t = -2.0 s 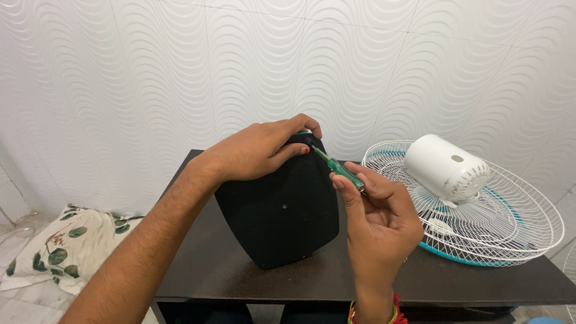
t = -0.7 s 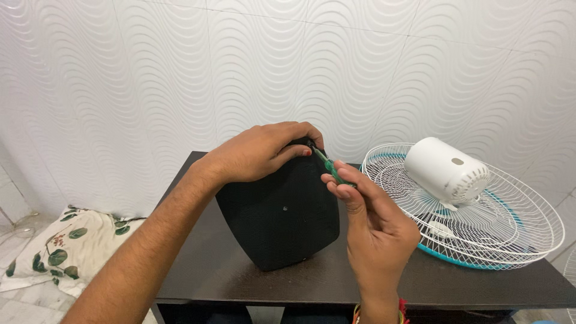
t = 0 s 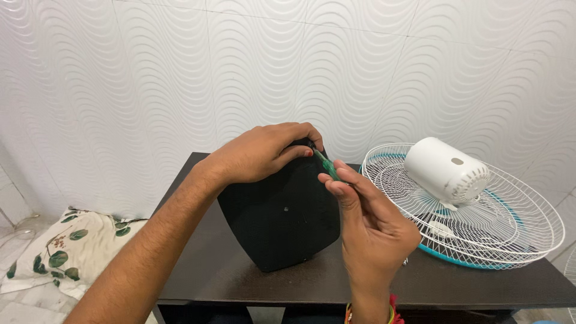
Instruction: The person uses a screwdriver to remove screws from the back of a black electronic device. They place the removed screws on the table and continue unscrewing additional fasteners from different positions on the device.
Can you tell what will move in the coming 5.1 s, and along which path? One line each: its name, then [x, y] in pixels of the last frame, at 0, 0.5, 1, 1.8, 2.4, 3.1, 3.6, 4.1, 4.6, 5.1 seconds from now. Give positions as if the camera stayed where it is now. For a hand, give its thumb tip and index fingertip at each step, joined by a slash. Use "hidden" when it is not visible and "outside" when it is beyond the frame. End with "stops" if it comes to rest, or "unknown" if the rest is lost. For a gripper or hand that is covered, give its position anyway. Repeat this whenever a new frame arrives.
green-handled screwdriver: [330, 167] [339, 165] [335, 167] [338, 168] [334, 168] [323, 163] [338, 165] [336, 171] [341, 172] [341, 172]
left hand: [311, 153]/[317, 149] [310, 155]/[320, 132] [310, 154]/[318, 136] [310, 155]/[317, 137] [310, 154]/[318, 137] [311, 154]/[318, 135] [308, 149]/[318, 137] [308, 145]/[317, 139] [304, 150]/[319, 136] [303, 151]/[318, 135]
right hand: [336, 185]/[343, 167] [363, 178]/[358, 164] [345, 183]/[354, 165] [347, 181]/[358, 177] [346, 189]/[344, 161] [332, 185]/[333, 166] [354, 178]/[358, 165] [345, 187]/[356, 174] [352, 186]/[361, 178] [349, 190]/[360, 176]

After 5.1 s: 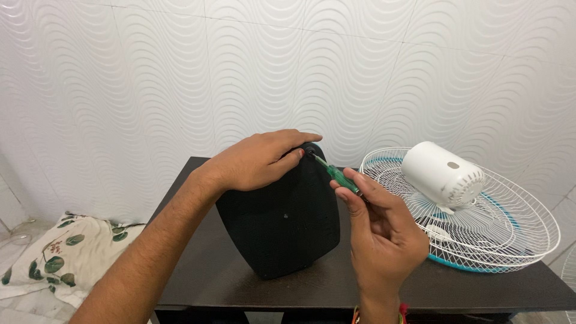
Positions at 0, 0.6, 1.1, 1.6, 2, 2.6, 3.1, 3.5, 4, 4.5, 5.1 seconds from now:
green-handled screwdriver: [337, 175] [336, 173] [338, 162] [339, 161] [339, 172] [335, 170] [339, 170] [337, 171] [340, 174] [324, 164] [333, 173]
left hand: [300, 154]/[315, 138] [312, 170]/[312, 137] [313, 177]/[308, 151] [310, 176]/[305, 146] [311, 176]/[305, 144] [310, 177]/[304, 146] [312, 175]/[307, 145] [311, 176]/[305, 145] [311, 161]/[307, 151] stops
right hand: [346, 192]/[357, 178] [342, 191]/[350, 166] [356, 172]/[353, 157] [343, 168]/[358, 161] [336, 175]/[352, 171] [341, 179]/[343, 161] [347, 179]/[339, 165] [328, 175]/[337, 158] [334, 178]/[337, 164] [326, 188]/[330, 173] [339, 187]/[327, 169]

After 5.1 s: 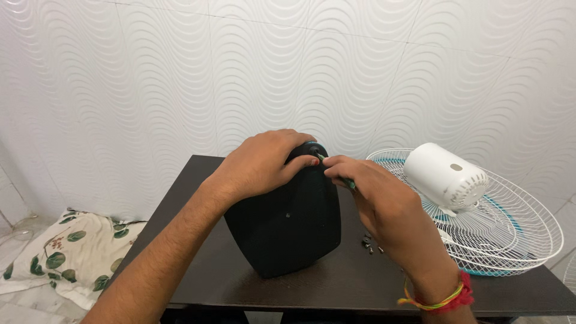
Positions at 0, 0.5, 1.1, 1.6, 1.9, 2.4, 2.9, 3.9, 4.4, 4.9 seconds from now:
green-handled screwdriver: [338, 174] [337, 176] [336, 178] [349, 175] [417, 199] [380, 217] [359, 223] [399, 234] [437, 269] [416, 272]
black fan base with blue trim: [284, 213] [283, 212] [283, 213] [282, 214] [277, 210] [258, 215] [257, 222] [263, 222] stops
left hand: [313, 162]/[312, 148] [313, 162]/[309, 148] [312, 164]/[309, 150] [315, 163]/[310, 148] [303, 156]/[298, 145] [235, 162]/[238, 152] [209, 188]/[213, 179] [222, 204]/[206, 175] [279, 262]/[275, 254] [365, 266]/[369, 253]
right hand: [344, 188]/[332, 170] [334, 185]/[332, 171] [325, 179]/[336, 167] [339, 178]/[346, 165] [415, 183]/[420, 178] [366, 213]/[360, 205] [348, 223]/[341, 217] [384, 234]/[373, 229] [419, 262]/[420, 255] [403, 267]/[403, 255]

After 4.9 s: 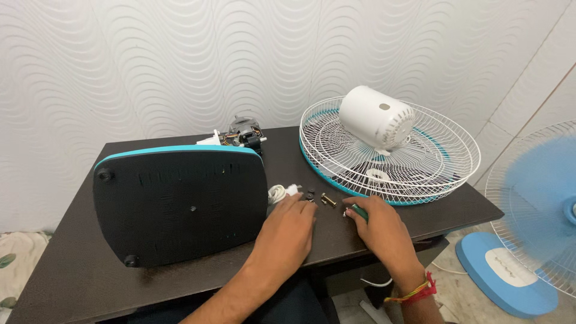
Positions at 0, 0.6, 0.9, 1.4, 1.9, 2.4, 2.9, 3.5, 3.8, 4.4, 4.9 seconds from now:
green-handled screwdriver: [360, 213] [367, 212] [366, 211] [358, 215] [354, 220] [355, 223] [353, 227] [349, 225] [349, 222] [350, 221] [346, 213]
small silver screw: [345, 213] [346, 213] [345, 212] [324, 209] [316, 213] [315, 216] [316, 218] [315, 217] [314, 214] [314, 212] [312, 208]
left hand: [312, 220]/[313, 207] [300, 214]/[305, 198] [300, 213]/[305, 204] [308, 210]/[317, 208] [307, 212]/[316, 207] [310, 218]/[315, 209] [312, 222]/[316, 209] [311, 220]/[316, 212] [311, 216]/[316, 210] [310, 217]/[315, 209] [300, 225]/[305, 210]
right hand: [348, 212]/[347, 201] [349, 210]/[353, 205] [344, 212]/[348, 203] [332, 215]/[329, 206] [328, 219]/[327, 209] [327, 222]/[328, 212] [326, 225]/[324, 213] [323, 222]/[319, 213] [325, 218]/[322, 207] [324, 216]/[321, 211] [321, 211]/[318, 206]

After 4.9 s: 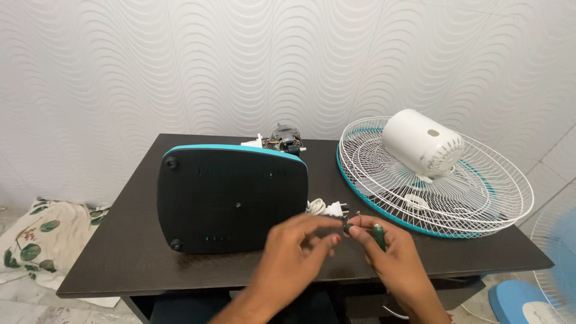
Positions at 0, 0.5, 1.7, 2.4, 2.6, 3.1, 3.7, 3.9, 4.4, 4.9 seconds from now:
green-handled screwdriver: [379, 237] [343, 193] [327, 170] [328, 170] [326, 172] [331, 168] [331, 172] [333, 172] [357, 164] [328, 198]
small silver screw: [347, 226] [309, 182] [298, 163] [296, 162] [294, 163] [298, 162] [297, 164] stops
small black rubber foot: [347, 229] [309, 184] [297, 164] [295, 163] [293, 164] [297, 163] [296, 164] stops
left hand: [333, 242]/[340, 227] [290, 165]/[289, 150] [289, 181]/[288, 156] [288, 181]/[287, 157] [289, 181]/[287, 156] [290, 179]/[287, 157] [291, 171]/[298, 145] [290, 174]/[298, 157] [292, 174]/[296, 163] [291, 173]/[296, 162]
right hand: [353, 230]/[350, 225] [313, 187]/[311, 181] [300, 168]/[301, 163] [302, 169]/[303, 160] [301, 168]/[297, 158] [300, 168]/[303, 159] [300, 169]/[303, 163] [303, 169]/[305, 164] [346, 151]/[330, 156] [322, 203]/[332, 186]

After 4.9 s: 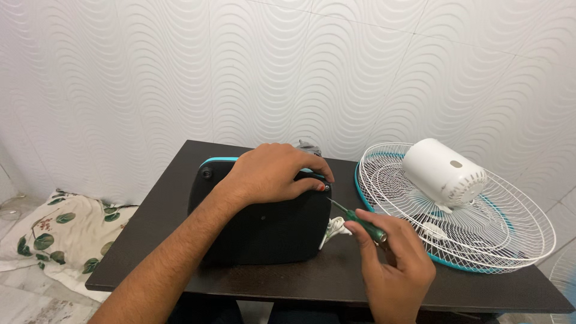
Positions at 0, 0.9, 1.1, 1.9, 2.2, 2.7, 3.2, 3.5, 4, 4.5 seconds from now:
green-handled screwdriver: [358, 221] [353, 221] [348, 219] [345, 216] [349, 214] [351, 212] [345, 213] stops
right hand: [351, 226]/[362, 209] [340, 225]/[354, 211] [336, 221]/[354, 214] [349, 230]/[354, 209] [356, 232]/[365, 223] [369, 234]/[369, 214] [349, 239]/[359, 222] [354, 238]/[359, 228] [357, 237]/[355, 214] [347, 241]/[356, 224]

